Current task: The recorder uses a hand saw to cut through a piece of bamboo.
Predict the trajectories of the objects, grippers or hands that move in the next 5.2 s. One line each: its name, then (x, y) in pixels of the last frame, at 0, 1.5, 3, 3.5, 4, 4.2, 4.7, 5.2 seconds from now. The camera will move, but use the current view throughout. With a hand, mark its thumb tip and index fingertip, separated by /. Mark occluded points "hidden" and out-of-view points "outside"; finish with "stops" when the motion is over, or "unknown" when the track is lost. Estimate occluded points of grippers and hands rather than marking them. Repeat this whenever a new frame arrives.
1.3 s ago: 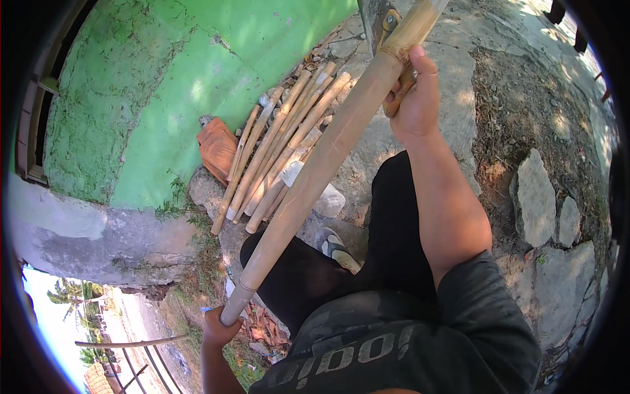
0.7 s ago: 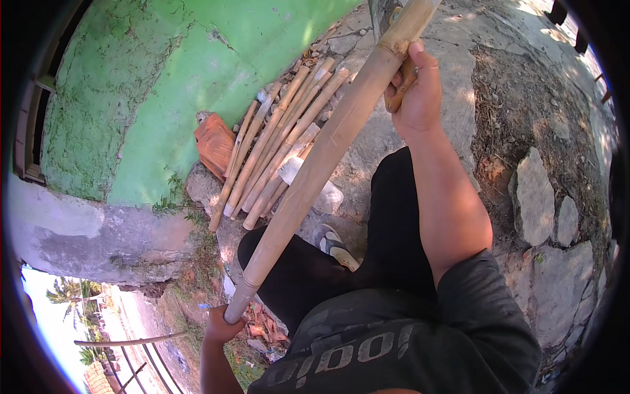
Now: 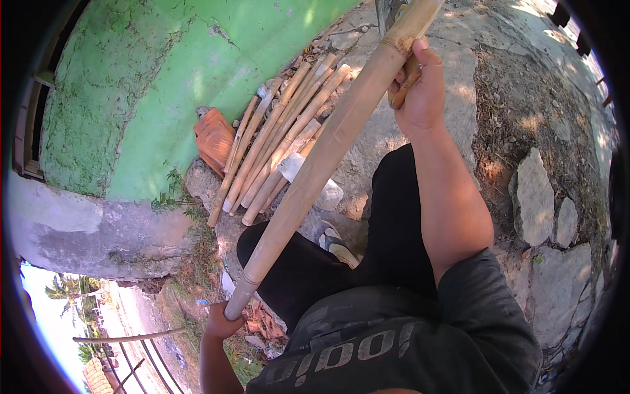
hand saw with yellow handle: (392, 22) (392, 19) (411, 68) (375, 72) (375, 77) (376, 78) (378, 76) (385, 77)
long tan bamboo pole: (328, 153) (333, 153) (257, 142) (278, 135) (266, 150) (273, 143) stops
left hand: (244, 315)/(236, 311) (252, 322)/(245, 317) (232, 230)/(224, 229) (249, 198)/(241, 195) (241, 187)/(232, 185) (239, 190)/(229, 183) (259, 193)/(253, 191) (244, 211)/(237, 217)
right hand: (418, 40)/(396, 46) (423, 42)/(397, 38) (428, 48)/(417, 60) (393, 50)/(384, 62) (392, 53)/(385, 65) (394, 55)/(387, 67) (396, 55)/(391, 65) (403, 54)/(401, 65)

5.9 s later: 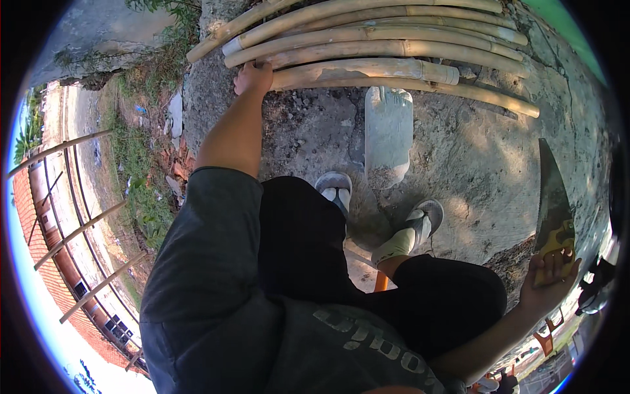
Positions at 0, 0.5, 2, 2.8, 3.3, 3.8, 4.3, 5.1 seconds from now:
hand saw with yellow handle: (555, 212) (555, 210) (552, 189) (548, 181) (549, 188) (552, 194) (555, 204) (559, 248)
long tan bamboo pole: (379, 33) (379, 33) (369, 33) (364, 39) (399, 64) stops
thick greenish-tan bamboo pole: (413, 22) (413, 22) (413, 22) (413, 22) (413, 22) (396, 24) (385, 13) outside
left hand: (270, 62)/(252, 61) (269, 63)/(256, 64) (282, 38)/(271, 29) (291, 56)/(293, 44) (287, 52)/(279, 53) (285, 54)/(275, 53) (281, 48)/(260, 33) outside
right hand: (577, 254)/(568, 250) (579, 252)/(568, 249) (579, 231)/(569, 227) (578, 217)/(567, 215) (578, 223)/(567, 222) (576, 229)/(566, 226) (577, 240)/(569, 236) (575, 274)/(566, 267)

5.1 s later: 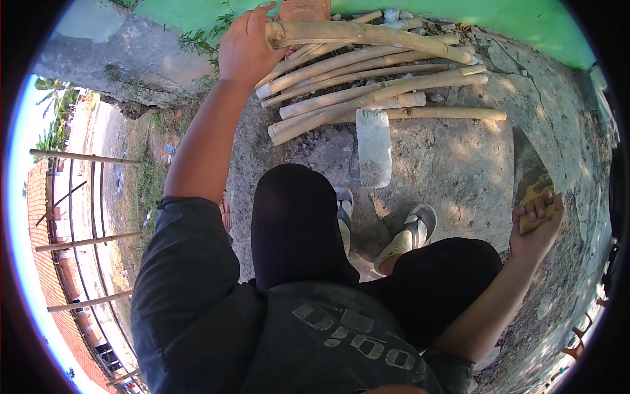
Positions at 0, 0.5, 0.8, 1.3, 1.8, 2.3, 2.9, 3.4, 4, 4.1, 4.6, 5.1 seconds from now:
hand saw with yellow handle: (532, 177) (547, 212) (553, 218) (554, 216) (551, 217) (553, 218) (553, 217) (553, 217) (553, 219) (551, 221) (555, 238) (509, 278)
thick greenish-tan bamboo pole: (369, 34) (413, 39) (409, 39) (423, 47) (422, 51) (436, 36) (449, 32) (448, 43) (453, 69) (453, 70) (452, 85) (431, 102)
left hand: (287, 39)/(275, 5) (331, 32)/outside (315, 34)/outside (331, 33)/outside (337, 55)/(361, 5) (406, 46)/outside (470, 48)/(435, 6) (469, 59)/(433, 22) (484, 117)/(466, 66) (479, 117)/(464, 70) (461, 141)/(467, 98) (426, 159)/(437, 101)
right hand: (561, 191)/(548, 190) (565, 207)/(552, 202) (567, 212)/(554, 209) (568, 213)/(556, 208) (567, 212)/(556, 206) (568, 214)/(557, 208) (568, 216)/(557, 211) (568, 217)/(557, 211) (566, 216)/(557, 212) (567, 218)/(557, 213) (569, 238)/(560, 235) (457, 289)/(463, 288)

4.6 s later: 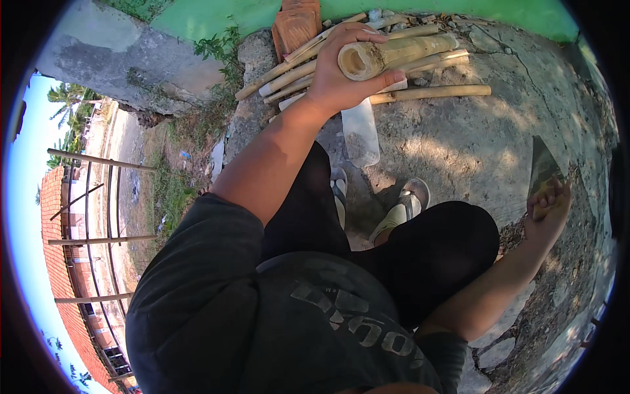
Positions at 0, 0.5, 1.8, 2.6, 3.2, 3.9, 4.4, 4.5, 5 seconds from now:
hand saw with yellow handle: (544, 175) (512, 245) stops
thick greenish-tan bamboo pole: (406, 50) (385, 68) (395, 88) (381, 45) outside (414, 48) (356, 49) (347, 51) (317, 63)
left hand: (398, 75)/(384, 37) (378, 101)/(366, 48) (370, 137)/(370, 102) (317, 140)/(312, 87) (319, 154)/(318, 116) (232, 169)/(222, 153) (204, 177)/(193, 164) (203, 180)/(192, 166) (218, 169)/(190, 130)
right hand: (565, 181)/(553, 179) (458, 267)/(466, 267) (408, 60)/(406, 81) (371, 36)/(401, 32) (310, 49)/(380, 6) (485, 12)/(450, 0) (364, 23)/(356, 15) (344, 31)/(346, 24) (352, 21)/(337, 9)

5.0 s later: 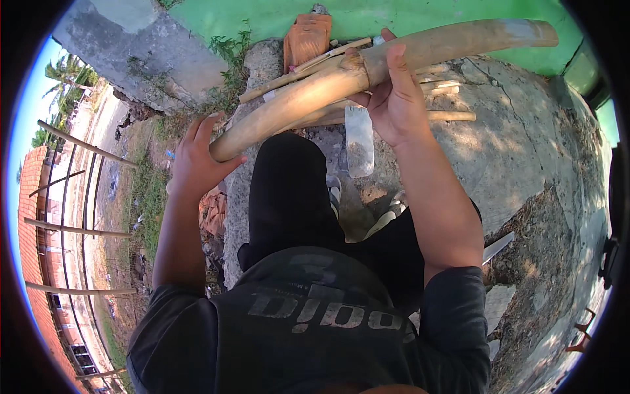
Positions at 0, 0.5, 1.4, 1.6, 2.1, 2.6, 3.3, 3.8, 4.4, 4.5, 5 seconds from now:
thick greenish-tan bamboo pole: (359, 71) (340, 79) (325, 84) (319, 77) (305, 75) (307, 77) (358, 41) (322, 72) (332, 67) (335, 61) (330, 50)
left hand: (238, 154)/(219, 110) (250, 173)/(241, 139) (237, 153)/(227, 123) (234, 147)/(222, 118) (231, 146)/(221, 119) (233, 148)/(224, 121) (222, 151)/(214, 136) (225, 143)/(216, 129) (270, 113)/(264, 104) (279, 103)/(273, 94) (315, 88)/(311, 83)
right hand: (404, 45)/(380, 32) (398, 50)/(368, 32) (411, 66)/(376, 25) (386, 69)/(372, 32) (358, 78)/(353, 46) (351, 76)/(368, 36) (335, 85)/(352, 47) (334, 132)/(344, 95) (368, 146)/(368, 127) (367, 141)/(366, 125) (369, 134)/(369, 123)

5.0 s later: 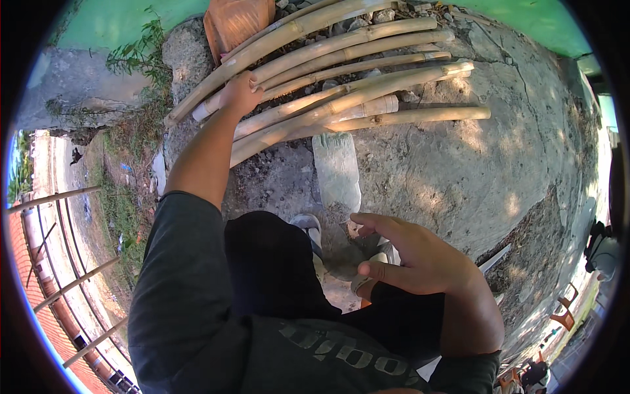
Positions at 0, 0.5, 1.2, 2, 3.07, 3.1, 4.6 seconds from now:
brown bamboo pole with rough end: (349, 52) (349, 52) (293, 58) (342, 55) (503, 327) (497, 358) outside
left hand: (263, 87)/(255, 77) (269, 91)/(260, 81) (249, 105)/(232, 94) (263, 105)/(253, 95) (167, 222)/(154, 209) (165, 228)/(153, 216) (166, 269)/(155, 258)
right hand: (366, 268)/(363, 217) (368, 246)/(366, 199) (389, 220)/(388, 182) (383, 219)/(383, 183) (513, 151)/(481, 111) (522, 149)/(484, 107) outside

